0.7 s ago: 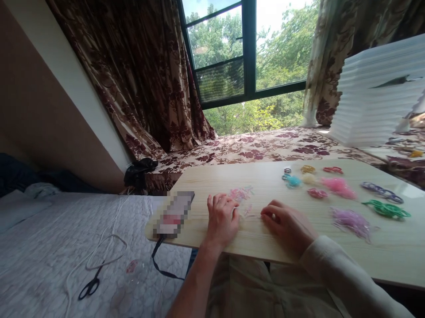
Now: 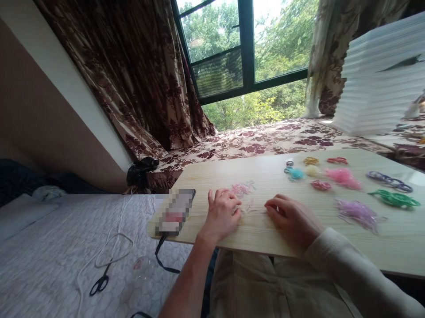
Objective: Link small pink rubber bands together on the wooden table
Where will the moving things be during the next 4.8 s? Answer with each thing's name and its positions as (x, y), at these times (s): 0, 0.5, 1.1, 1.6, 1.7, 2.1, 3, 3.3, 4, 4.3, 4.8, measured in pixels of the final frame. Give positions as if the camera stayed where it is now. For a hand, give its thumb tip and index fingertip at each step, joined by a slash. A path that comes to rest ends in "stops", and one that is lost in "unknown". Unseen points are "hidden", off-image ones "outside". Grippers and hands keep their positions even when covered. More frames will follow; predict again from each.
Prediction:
left hand: (237, 208)/(243, 206) (239, 206)/(245, 212) (239, 206)/(243, 213) (253, 201)/(256, 207) (256, 201)/(259, 207) (258, 201)/(260, 206) (236, 206)/(240, 202) stops
right hand: (267, 205)/(265, 210) (268, 206)/(266, 211) (268, 205)/(266, 211) (268, 204)/(264, 205) (268, 204)/(264, 203) (268, 204)/(263, 201) unknown

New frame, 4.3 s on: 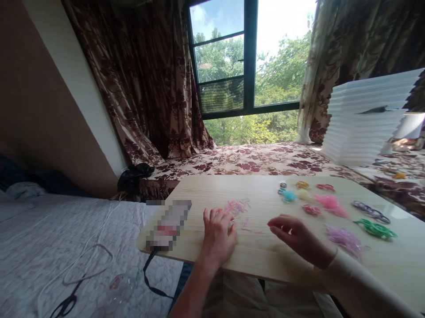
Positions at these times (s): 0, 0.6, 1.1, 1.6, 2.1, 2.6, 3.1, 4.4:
left hand: (231, 223)/(236, 222) (232, 224)/(237, 222) (232, 224)/(237, 222) (232, 224)/(237, 222) (233, 225)/(238, 223) (235, 227)/(240, 223) (237, 226)/(242, 227) (242, 218)/(244, 225)
right hand: (270, 224)/(268, 228) (262, 221)/(259, 223) stops

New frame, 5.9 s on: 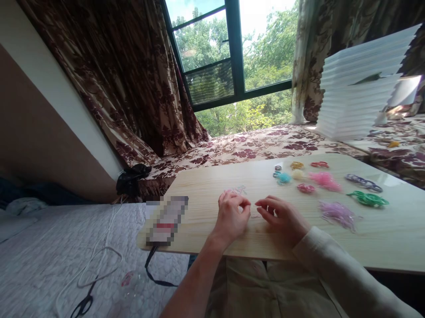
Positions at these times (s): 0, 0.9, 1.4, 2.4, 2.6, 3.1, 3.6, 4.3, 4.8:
small pink rubber band: (254, 210) (260, 206) (311, 165) hidden hidden hidden hidden hidden hidden
left hand: (246, 205)/(252, 205) (237, 203)/(243, 203) (223, 210)/(229, 208) (226, 211)/(230, 209) (228, 213)/(232, 209) (231, 215)/(237, 212) (237, 220)/(246, 215) stops
right hand: (258, 206)/(253, 207) (259, 203)/(260, 210) (306, 159)/(310, 160) (284, 181)/(283, 184) (263, 206)/(260, 210) (260, 209)/(258, 213) stops

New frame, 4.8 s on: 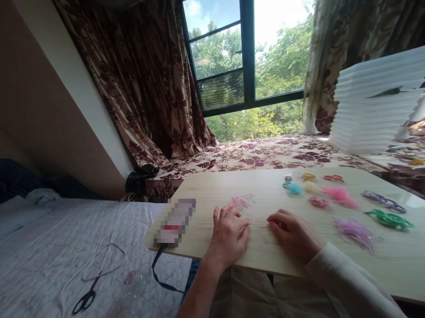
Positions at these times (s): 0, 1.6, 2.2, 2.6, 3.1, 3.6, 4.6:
left hand: (244, 227)/(251, 224) (237, 227)/(238, 207) (233, 224)/(236, 209) (231, 219)/(235, 210) (231, 219)/(235, 210) (237, 228)/(242, 215) (246, 222)/(249, 215)
right hand: (270, 220)/(267, 223) (272, 231)/(271, 229) (277, 228)/(270, 220) (275, 218)/(269, 216) (272, 223)/(268, 221) (271, 219)/(267, 219) (264, 213)/(254, 211)

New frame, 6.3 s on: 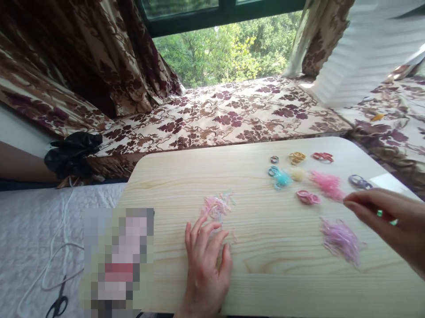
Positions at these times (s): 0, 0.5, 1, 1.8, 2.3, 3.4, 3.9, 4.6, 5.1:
small pink rubber band: (234, 235) (234, 235) (234, 235) (240, 237) (245, 230) hidden hidden hidden hidden
left hand: (220, 243)/(229, 233) (219, 242)/(228, 233) (219, 242)/(228, 233) (217, 242)/(226, 232) (217, 242)/(226, 231) (217, 241)/(227, 233) (216, 241)/(225, 232) (201, 247)/(212, 236) unknown

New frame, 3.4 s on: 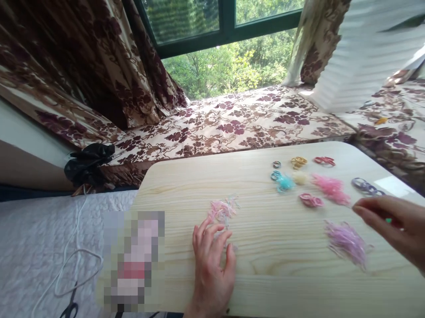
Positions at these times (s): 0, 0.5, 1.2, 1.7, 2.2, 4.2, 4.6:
small lilac rubber band: hidden hidden (231, 250) (231, 249) (229, 250) (361, 249) hidden
left hand: (224, 243)/(234, 235) (224, 243)/(232, 234) (209, 248)/(219, 237) unknown

